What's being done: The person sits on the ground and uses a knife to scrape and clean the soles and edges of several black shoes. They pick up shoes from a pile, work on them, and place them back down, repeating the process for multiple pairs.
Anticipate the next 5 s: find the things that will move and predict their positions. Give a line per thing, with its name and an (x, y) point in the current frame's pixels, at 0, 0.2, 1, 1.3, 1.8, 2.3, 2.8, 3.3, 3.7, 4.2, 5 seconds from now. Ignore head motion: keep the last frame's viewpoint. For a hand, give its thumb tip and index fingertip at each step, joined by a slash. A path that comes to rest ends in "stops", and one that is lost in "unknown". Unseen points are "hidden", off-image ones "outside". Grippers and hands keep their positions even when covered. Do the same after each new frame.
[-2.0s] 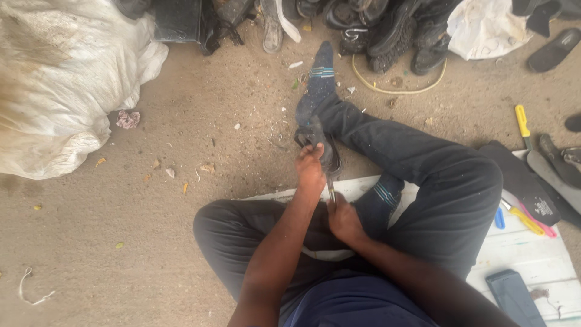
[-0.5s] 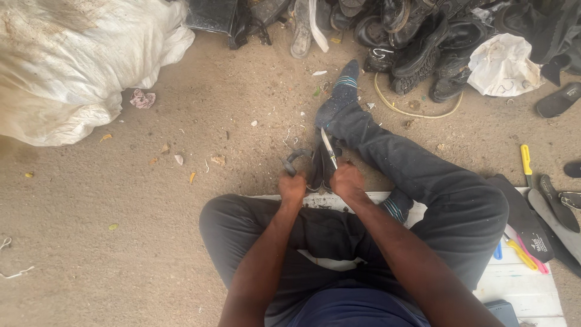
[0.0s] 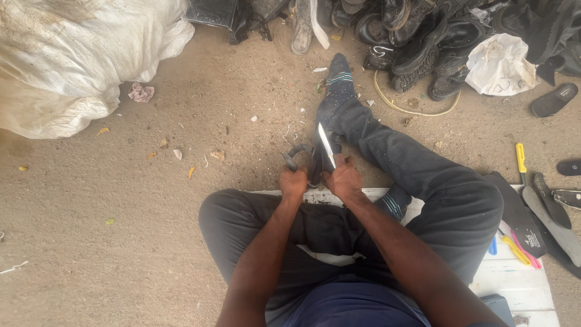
knife: (330, 153) (332, 151) (332, 153) (334, 153) (327, 161) (353, 163) (309, 169) (324, 207) (543, 108) (358, 174) (329, 159)
worn black shoe: (320, 162) (320, 161) (321, 162) (323, 162) (324, 158) (330, 176) (298, 169) (259, 149) (294, 150) (297, 138) (294, 134)
dark insole: hidden hidden hidden hidden hidden (349, 162) (301, 164) (307, 201) (541, 85) (516, 213) (516, 213)
left hand: (304, 166)/(300, 168) (303, 166)/(298, 168) (305, 168)/(301, 168) (308, 168)/(299, 168) (307, 166)/(297, 168) (311, 166)/(305, 168) (288, 160)/(280, 162) (261, 150)/(250, 153) (294, 154)/(281, 142) (310, 160)/(310, 151) (318, 136)/(316, 142)
right hand: (322, 174)/(338, 155) (326, 173)/(343, 157) (328, 173)/(340, 158) (333, 177)/(345, 162) (322, 182)/(333, 165) (341, 185)/(344, 182) (307, 189)/(311, 182) (318, 224)/(323, 218) (490, 125)/(501, 122) (356, 186)/(354, 183) (331, 165)/(329, 167)

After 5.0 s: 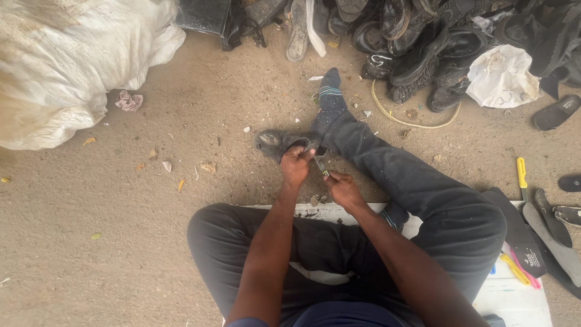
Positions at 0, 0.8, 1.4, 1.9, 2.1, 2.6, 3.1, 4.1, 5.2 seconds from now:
knife: (324, 171) (301, 181) (323, 189) (323, 169) (320, 168) (323, 178) (314, 195) (306, 202) (306, 211)
worn black shoe: (289, 145) (292, 146) (295, 154) (309, 157) (310, 158) (307, 158) (308, 163) (307, 165) (303, 169)
left hand: (313, 148)/(311, 153) (284, 135)/(283, 133) (306, 162)/(299, 158) (312, 163)/(310, 158) (312, 162)/(313, 158) (306, 159)/(307, 157) (294, 155)/(295, 157) (307, 167)/(305, 163) (291, 155)/(283, 150)
right hand: (326, 177)/(324, 179) (305, 195)/(304, 191) (323, 196)/(323, 193) (323, 178)/(325, 170) (319, 173)/(322, 166) (324, 185)/(327, 178) (319, 206)/(320, 196) (303, 211)/(305, 205) (304, 228)/(305, 214)

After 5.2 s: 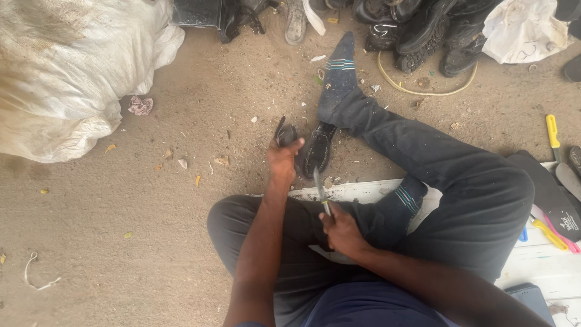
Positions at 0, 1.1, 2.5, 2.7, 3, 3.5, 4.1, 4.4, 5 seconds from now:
knife: (322, 194) (316, 154) (313, 164) (316, 168) (316, 211) (326, 160) (337, 146) (353, 137) (321, 187)
worn black shoe: (314, 152) (317, 152) (319, 152) (322, 151) (319, 151) (319, 151) (307, 147) (300, 185) hidden
black leather shoe upper: (287, 137) (295, 142) (288, 150) (291, 158) (268, 169) (400, 36) hidden hidden hidden
left hand: (302, 140)/(294, 136) (304, 150)/(293, 155) (294, 158)/(278, 158) (298, 165)/(287, 169) (269, 171)/(264, 179) (427, 149)/(400, 92) (296, 153)/(301, 164) (274, 176)/(273, 183) (392, 80)/(377, 72)
right hand: (321, 211)/(321, 197) (321, 162)/(323, 150) (321, 177)/(320, 162) (321, 174)/(318, 162) (323, 213)/(316, 200) (340, 182)/(340, 165) (343, 166)/(345, 149) (354, 159)/(356, 142) (320, 190)/(317, 179)

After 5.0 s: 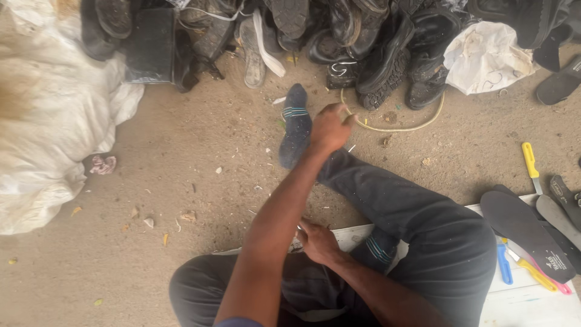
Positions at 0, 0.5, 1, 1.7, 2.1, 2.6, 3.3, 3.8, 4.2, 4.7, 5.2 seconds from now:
knife: (299, 227) (295, 233) (315, 208) (321, 213) (322, 207) (305, 204) (306, 205) (283, 193) (299, 214) (293, 205) (288, 197)
black lace-up shoe: (385, 59) (356, 79) (256, 182) (259, 181) (267, 176) (287, 175) (274, 171) (269, 179) stops
left hand: (358, 116)/(344, 107) (343, 118)/(335, 113) (267, 189)/(265, 181) (249, 173)/(252, 147) (258, 176)/(252, 152) (278, 183)/(271, 171) (276, 192)/(275, 185) (275, 198)/(276, 191) (270, 196)/(268, 189) (268, 196)/(267, 191) (273, 196)/(275, 193)
right hand: (297, 231)/(295, 219) (294, 238)/(291, 224) (316, 216)/(317, 202) (325, 228)/(327, 210) (327, 224)/(330, 207) (313, 231)/(315, 208) (316, 220)/(314, 201) (295, 206)/(298, 196) (311, 227)/(312, 213) (303, 219)/(302, 203) (297, 208)/(294, 196)

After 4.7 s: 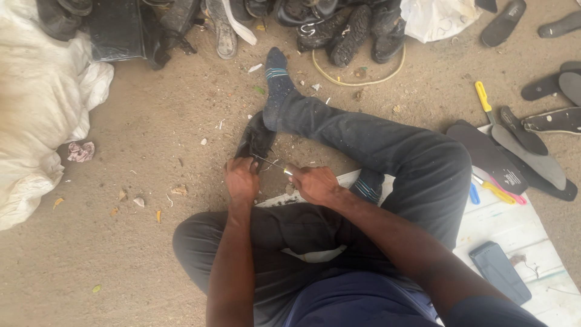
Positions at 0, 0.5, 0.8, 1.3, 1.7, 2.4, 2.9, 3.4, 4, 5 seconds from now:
knife: (280, 167) (274, 161) (281, 164) (280, 166) (285, 165) (282, 165) (283, 161) (291, 178) (294, 178) (310, 186)
black lace-up shoe: (255, 142) (257, 142) (258, 140) (258, 139) (260, 139) (266, 146) (267, 146) (267, 145) (272, 146) (292, 147)
left hand: (255, 164)/(253, 159) (260, 162)/(261, 159) (262, 163)/(263, 158) (263, 162)/(262, 156) (265, 161)/(263, 156) (269, 161)/(268, 157) (271, 162)/(271, 157) (271, 161)/(273, 158) (283, 162)/(284, 159) (289, 143)/(290, 141)
right hand: (292, 179)/(289, 165) (284, 170)/(280, 160) (290, 172)/(288, 161) (290, 174)/(290, 165) (293, 172)/(293, 169) (288, 169)/(292, 171) (289, 165)/(288, 167) (295, 182)/(298, 188) (298, 188)/(301, 197) (304, 187)/(306, 180)

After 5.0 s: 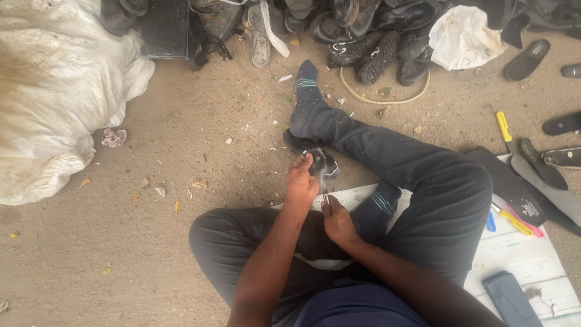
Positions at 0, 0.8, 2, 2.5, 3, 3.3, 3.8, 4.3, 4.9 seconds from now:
knife: (326, 195) (338, 186) (322, 189) (324, 193) (314, 217) (328, 224) (295, 152) (299, 173) (290, 176)
black lace-up shoe: (311, 156) (308, 168) (300, 162) (300, 166) (301, 167) (300, 167) (298, 169) (297, 171) (295, 174)
left hand: (309, 153)/(310, 151) (316, 173)/(314, 170) (298, 150)/(297, 155) (286, 143)/(290, 148) (277, 147)/(282, 149) (293, 163)/(278, 162) (295, 159)/(281, 150) (286, 166)/(283, 158) (294, 194)/(273, 180)
right hand: (320, 195)/(323, 190) (338, 192)/(340, 189) (326, 197)/(328, 192) (332, 200)/(332, 194) (322, 233)/(324, 230) (345, 237)/(343, 235) (303, 164)/(303, 153) (307, 183)/(306, 174) (306, 187)/(302, 178)

